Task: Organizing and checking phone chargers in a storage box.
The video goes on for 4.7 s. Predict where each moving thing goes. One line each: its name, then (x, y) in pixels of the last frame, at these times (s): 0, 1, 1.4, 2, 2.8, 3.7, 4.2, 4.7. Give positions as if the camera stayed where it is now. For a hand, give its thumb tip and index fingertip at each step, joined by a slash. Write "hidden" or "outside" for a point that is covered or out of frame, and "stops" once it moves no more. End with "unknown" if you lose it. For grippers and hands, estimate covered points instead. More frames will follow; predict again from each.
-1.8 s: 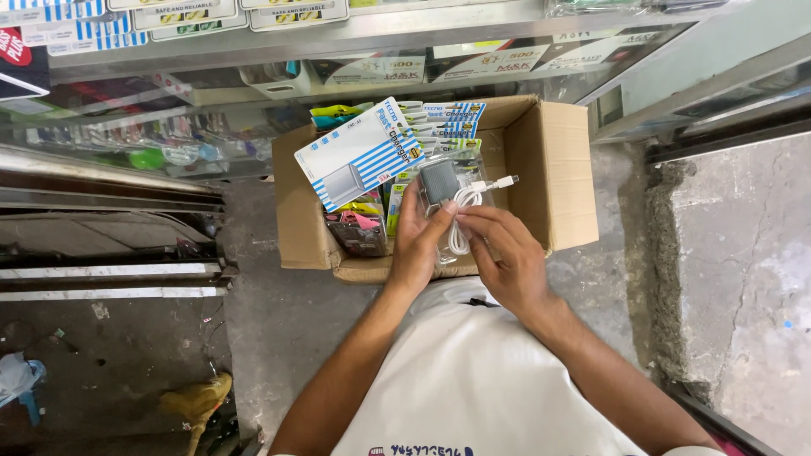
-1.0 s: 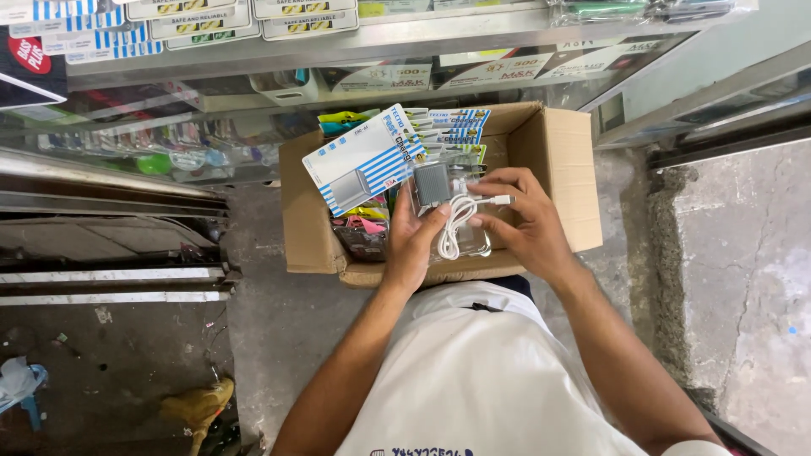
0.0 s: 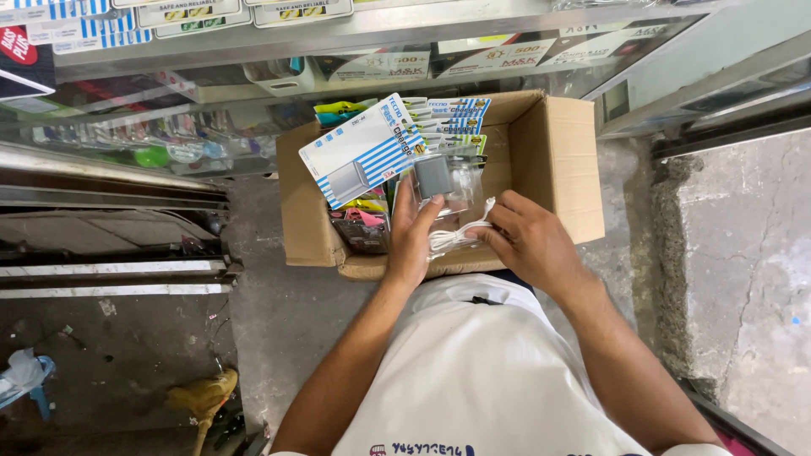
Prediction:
clear plastic tray with gray charger: (447, 199) (451, 193) (460, 194) (470, 192) (462, 190) (476, 194) (484, 194) (493, 200)
coiled white USB cable: (455, 237) (457, 217) (467, 217) (471, 222) (466, 225) (479, 226) (490, 226) (500, 232)
left hand: (440, 200)/(433, 166) (449, 212)/(426, 163) (460, 216)/(447, 172) (477, 232)/(450, 168) (468, 218)/(441, 165) (477, 217)/(452, 171) (484, 217)/(452, 175) (510, 234)/(463, 181)
right hand: (475, 235)/(493, 229) (474, 237)/(473, 223) (471, 232)/(470, 213) (499, 194)/(494, 178) (489, 209)/(489, 172) (499, 217)/(502, 180) (508, 230)/(504, 197) (514, 223)/(511, 211)

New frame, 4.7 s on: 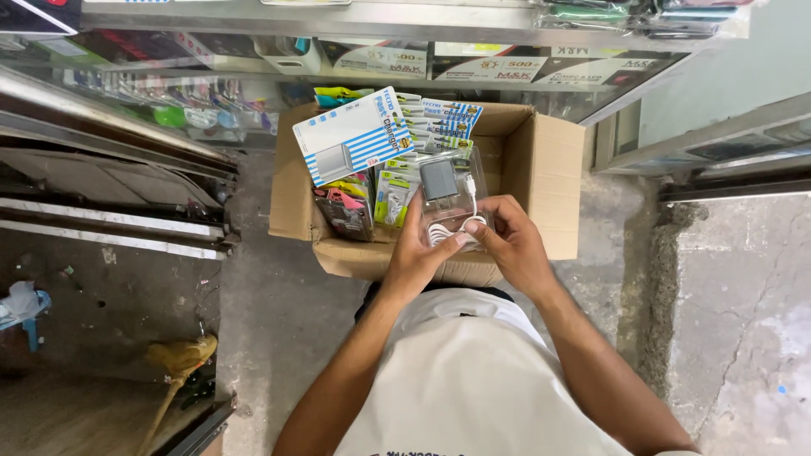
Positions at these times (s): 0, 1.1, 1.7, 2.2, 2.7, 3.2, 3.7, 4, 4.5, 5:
clear plastic tray with gray charger: (454, 201) (426, 195) (426, 197) (420, 190) (428, 196) (436, 197) (423, 192) (428, 188) stops
coiled white USB cable: (456, 233) (425, 224) (424, 227) (420, 220) (427, 226) (433, 227) (424, 220) stops
left hand: (462, 236)/(430, 179) (429, 221)/(432, 207) (427, 219)/(432, 208) (422, 210)/(424, 197) (430, 220)/(433, 208) (436, 220)/(440, 208) (426, 209)/(429, 194) (431, 210)/(435, 195) stops
right hand: (470, 227)/(471, 215) (450, 204)/(449, 189) (450, 187)/(449, 188) (434, 210)/(436, 193) (451, 192)/(447, 193) (457, 184)/(460, 201) (438, 216)/(440, 190) (441, 213)/(443, 188) (454, 194)/(452, 190) (438, 219)/(442, 185)

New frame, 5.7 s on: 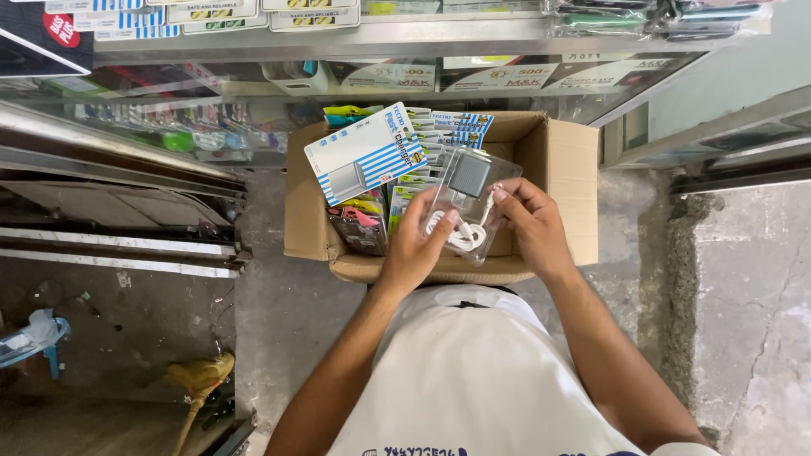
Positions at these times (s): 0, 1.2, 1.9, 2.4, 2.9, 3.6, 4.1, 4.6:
clear plastic tray with gray charger: (470, 203) (478, 183) (486, 204) (490, 201) (489, 197) (505, 188) (522, 133) (523, 145)
coiled white USB cable: (459, 232) hidden (484, 239) (484, 234) (485, 227) (496, 220) (506, 172) (507, 182)
blue and white Tecno charger card: (366, 153) (366, 153) (366, 153) (366, 153) (366, 153) (368, 146) (457, 216) (468, 226)
left hand: (453, 216)/(446, 191) (460, 217)/(470, 176) (469, 235)/(477, 197) (468, 229)/(468, 191) (430, 190)/(443, 176) (355, 152)/(337, 119) (433, 216)/(436, 202) (445, 225)/(449, 212)
right hand: (502, 194)/(491, 195) (523, 202)/(514, 198) (505, 196)/(494, 172) (506, 192)/(497, 174) (507, 184)/(499, 166) (527, 180)/(520, 156) (547, 127)/(542, 103) (536, 140)/(538, 125)

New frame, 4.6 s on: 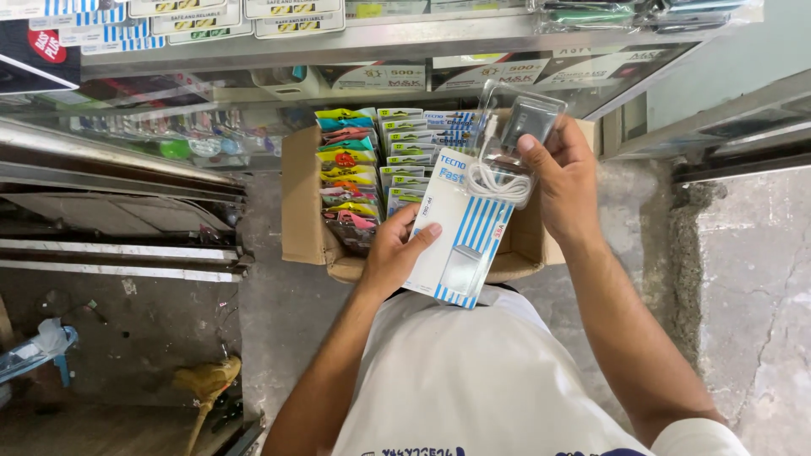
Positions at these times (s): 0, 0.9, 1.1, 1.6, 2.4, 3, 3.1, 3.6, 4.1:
clear plastic tray with gray charger: (513, 144) (510, 146) (511, 147) (510, 166) (505, 171) (505, 183) (503, 186) (491, 209) (478, 230)
coiled white USB cable: (498, 182) (497, 182) (497, 184) (496, 201) (495, 208) (495, 219) (493, 222) (484, 238) (473, 258)
blue and white Tecno charger card: (460, 228) (478, 234) (479, 236) (484, 236) (483, 234) (483, 234) (482, 233) (481, 222) (480, 215)
left hand: (437, 227)/(442, 214) (453, 234)/(463, 218) (454, 235)/(463, 220) (458, 234)/(469, 220) (456, 231)/(467, 211) (457, 232)/(468, 210) (455, 231)/(467, 210) (441, 216)/(461, 198) (436, 208)/(454, 191)
right hand: (526, 140)/(528, 124) (528, 140)/(524, 121) (527, 143)/(525, 126) (525, 159)/(523, 142) (518, 164)/(533, 128) (515, 175)/(530, 138) (515, 178)/(527, 143) (501, 196)/(508, 163) (490, 220)/(493, 189)

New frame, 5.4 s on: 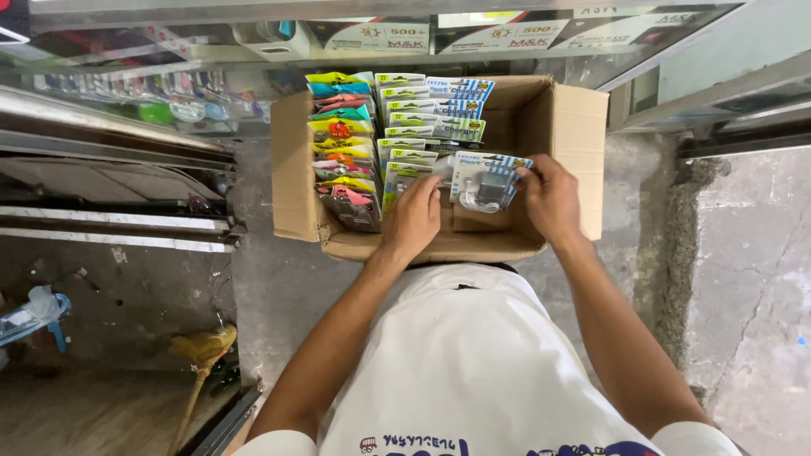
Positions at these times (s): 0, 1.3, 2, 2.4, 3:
clear plastic tray with gray charger: (483, 191) (446, 187) stops
coiled white USB cable: (478, 203) (439, 198) stops
blue and white Tecno charger card: (488, 180) (449, 179) stops
left hand: (437, 193)/(440, 179) (411, 173)/(408, 149) (411, 174)/(404, 148) stops
right hand: (521, 168)/(521, 169) (468, 170)/(475, 164) (473, 177)/(480, 175) (468, 205)/(474, 192) (474, 197)/(479, 189)

